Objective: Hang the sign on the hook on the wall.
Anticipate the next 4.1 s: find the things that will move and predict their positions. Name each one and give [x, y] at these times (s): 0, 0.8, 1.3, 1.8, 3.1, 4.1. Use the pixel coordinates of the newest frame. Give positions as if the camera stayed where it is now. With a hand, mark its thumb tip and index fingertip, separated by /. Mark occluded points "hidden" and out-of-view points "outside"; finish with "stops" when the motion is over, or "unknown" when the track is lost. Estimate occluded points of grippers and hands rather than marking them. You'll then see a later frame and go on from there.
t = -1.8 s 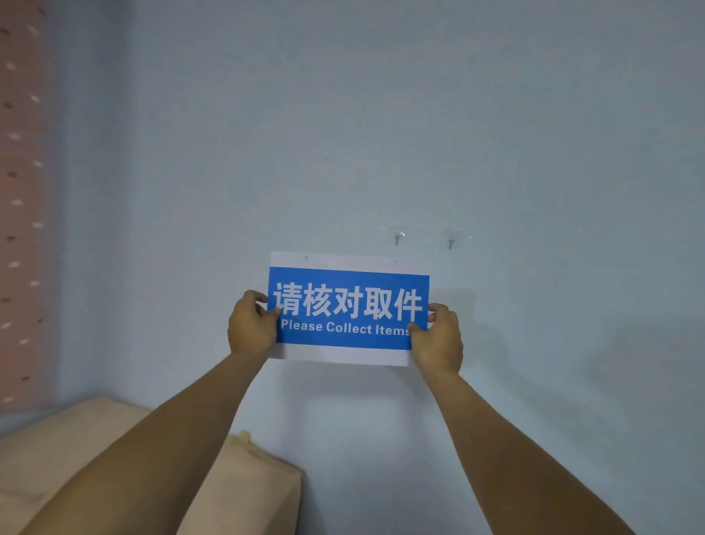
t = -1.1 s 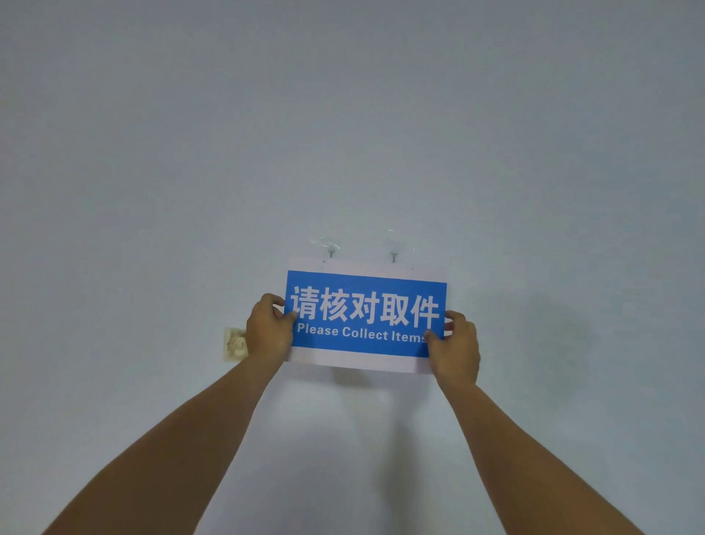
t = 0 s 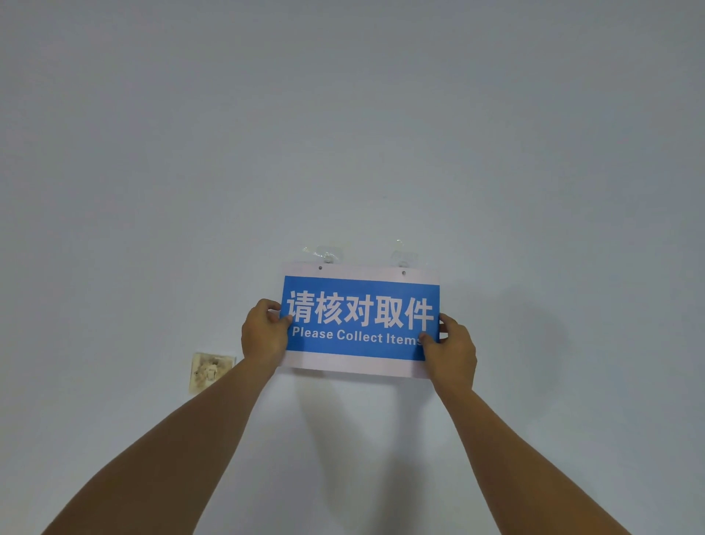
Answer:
left hand: [287, 313]/[279, 311] [298, 321]/[288, 319] [288, 315]/[281, 313] [296, 318]/[287, 315] [296, 318]/[287, 317] [330, 362]/[316, 358]
right hand: [425, 332]/[441, 316] [432, 346]/[446, 330] [427, 338]/[443, 322] [431, 342]/[445, 326] [420, 342]/[430, 332] [380, 375]/[391, 362]

